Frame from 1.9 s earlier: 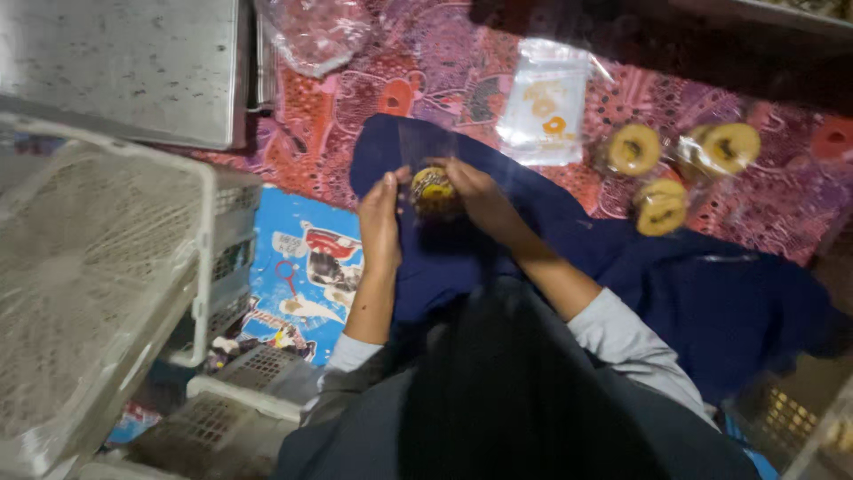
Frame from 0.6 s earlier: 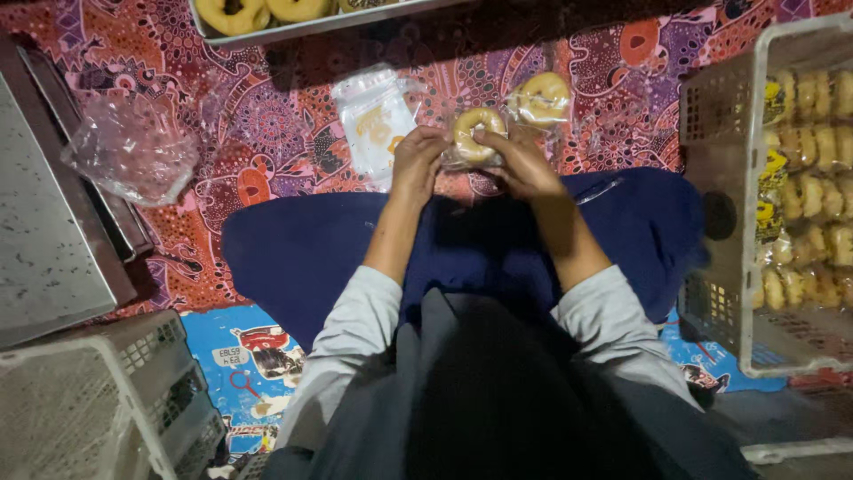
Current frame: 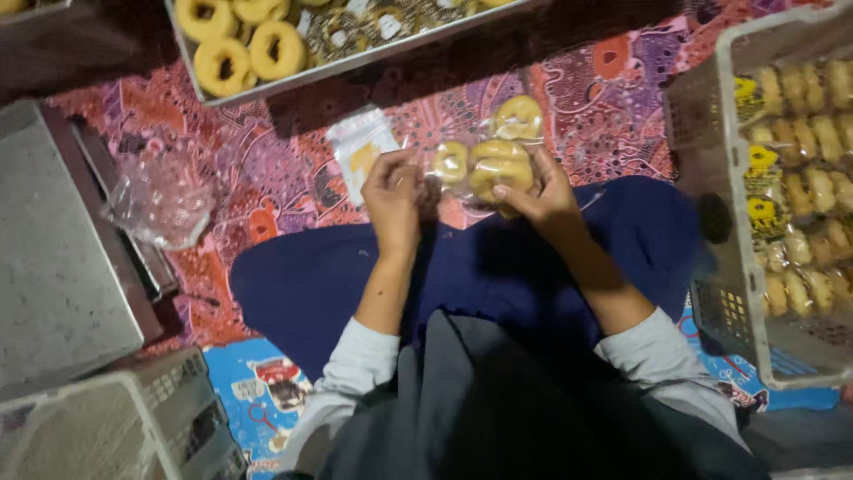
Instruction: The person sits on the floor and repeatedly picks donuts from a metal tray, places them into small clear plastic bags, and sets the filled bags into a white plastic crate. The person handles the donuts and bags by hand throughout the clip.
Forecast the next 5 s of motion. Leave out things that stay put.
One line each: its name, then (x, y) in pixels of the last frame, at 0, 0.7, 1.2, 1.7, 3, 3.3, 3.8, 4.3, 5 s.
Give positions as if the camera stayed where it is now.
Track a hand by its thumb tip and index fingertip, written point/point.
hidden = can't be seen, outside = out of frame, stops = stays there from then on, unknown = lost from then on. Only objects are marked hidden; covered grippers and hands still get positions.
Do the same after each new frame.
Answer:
bagged donuts: (500, 169) (567, 181) (770, 302) (783, 257) stops
bagged donut: (450, 163) (450, 163) (450, 163) (442, 158) (515, 200) (543, 217) (782, 328) (781, 320) (779, 308)
bagged donuts: (507, 189) (507, 189) (507, 189) (507, 189) (507, 189) (507, 189) (507, 189) (507, 189) (512, 210)
left hand: (425, 165)/(425, 165) (556, 157)/(532, 116) (471, 153)/(475, 144) (446, 181)/(441, 127) (494, 167)/(535, 183) (522, 178)/(565, 210) (464, 192)/(473, 207) (459, 188)/(452, 178) (484, 189)/(491, 188)
right hand: (494, 192)/(503, 144) (556, 185)/(552, 161) (787, 295)/(797, 291) (627, 193)/(667, 162) (598, 208)/(628, 138) (548, 249)/(562, 189) (762, 351)/(799, 316) (765, 265)/(800, 239) (516, 206)/(513, 200)

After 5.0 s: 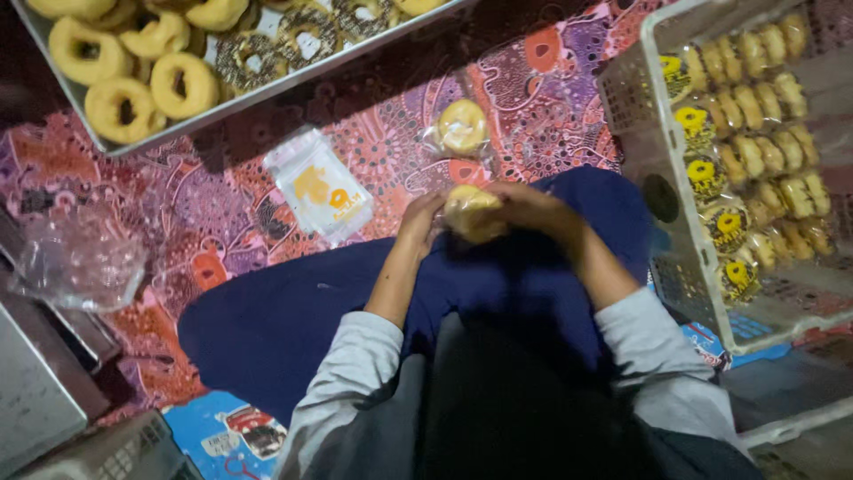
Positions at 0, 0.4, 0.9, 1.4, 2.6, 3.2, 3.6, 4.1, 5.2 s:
bagged donuts: (475, 213) (481, 201) (469, 189) (712, 60) (768, 35) stops
bagged donuts: (461, 127) (461, 127) (461, 127) (461, 127) (486, 150) (725, 108) (753, 77) hidden (769, 98)
left hand: (444, 195)/(452, 192) (451, 187)/(464, 174) (442, 178)/(458, 157) (543, 187)/(550, 154) (464, 146)/(474, 126) (614, 158)/(608, 111) (368, 187)/(365, 179) (303, 214)/(298, 209) (466, 164)/(470, 156)
right hand: (477, 211)/(474, 203) (481, 199)/(474, 176) (513, 219)/(506, 166) (676, 95)/(747, 27) (527, 157)/(515, 121) (690, 131)/(775, 68) (722, 93)/(788, 33) (708, 64)/(762, 23) (505, 157)/(499, 152)

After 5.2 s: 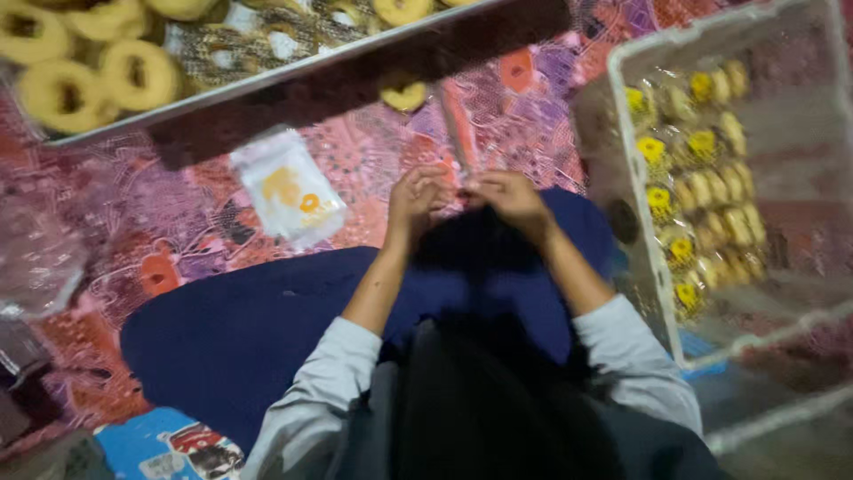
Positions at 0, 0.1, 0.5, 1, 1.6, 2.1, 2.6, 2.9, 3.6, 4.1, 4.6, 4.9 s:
bagged donut: (403, 92) (403, 92) (381, 95) (520, 155) (725, 169) (717, 171) (707, 180) stops
small clear bag with yellow logo: hidden hidden hidden hidden (300, 199) (331, 202) (409, 190) (391, 183) (398, 180) (330, 186) (278, 203) (263, 161)
left hand: (431, 186)/(435, 178) (404, 182)/(406, 177) (276, 207)/(266, 196) (277, 193)/(279, 189) (287, 185)/(281, 182) (324, 187)/(325, 181) (404, 203)/(402, 181) (356, 180)/(354, 154) (359, 177)/(363, 168) (326, 227)/(298, 212) (225, 197)/(249, 190) (217, 156)/(241, 141)
right hand: (470, 181)/(464, 176) (493, 160)/(491, 158) (385, 100)/(405, 95) (529, 156)/(517, 145) (671, 201)/(666, 195) (707, 174)/(714, 165) (426, 184)/(423, 150) (452, 174)/(455, 143) (622, 183)/(631, 159) (346, 227)/(331, 194) (449, 112)/(462, 74) outside

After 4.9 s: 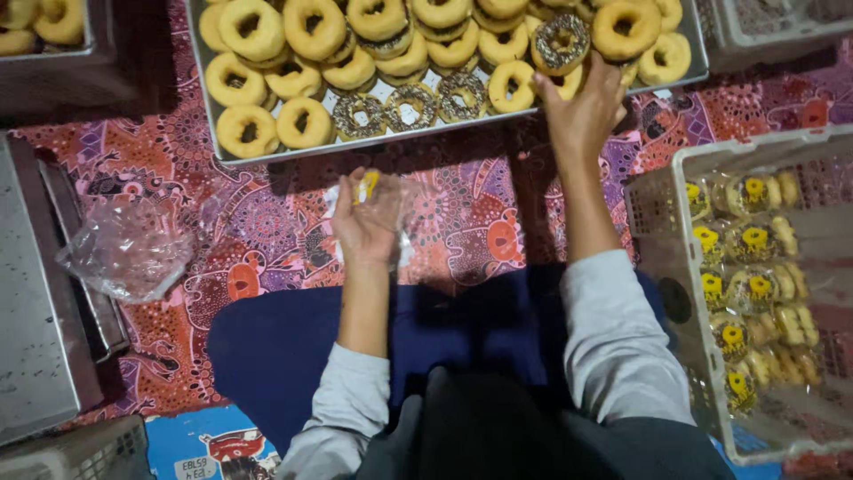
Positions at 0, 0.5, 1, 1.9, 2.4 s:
small clear bag with yellow logo: (372, 193) (367, 178) (354, 239) (292, 331) (266, 370)
chocolate sprinkle donut: (561, 43) (423, 213) (358, 262) (273, 359) (238, 397)
left hand: (340, 182)/(360, 174) (330, 173)/(353, 160) (406, 302)/(341, 251) (236, 399)/(245, 385) (218, 404)/(204, 390)
right hand: (545, 86)/(600, 61) (440, 231)/(450, 184) (373, 261)/(375, 212) (231, 409)/(203, 397) (277, 379)/(270, 360)

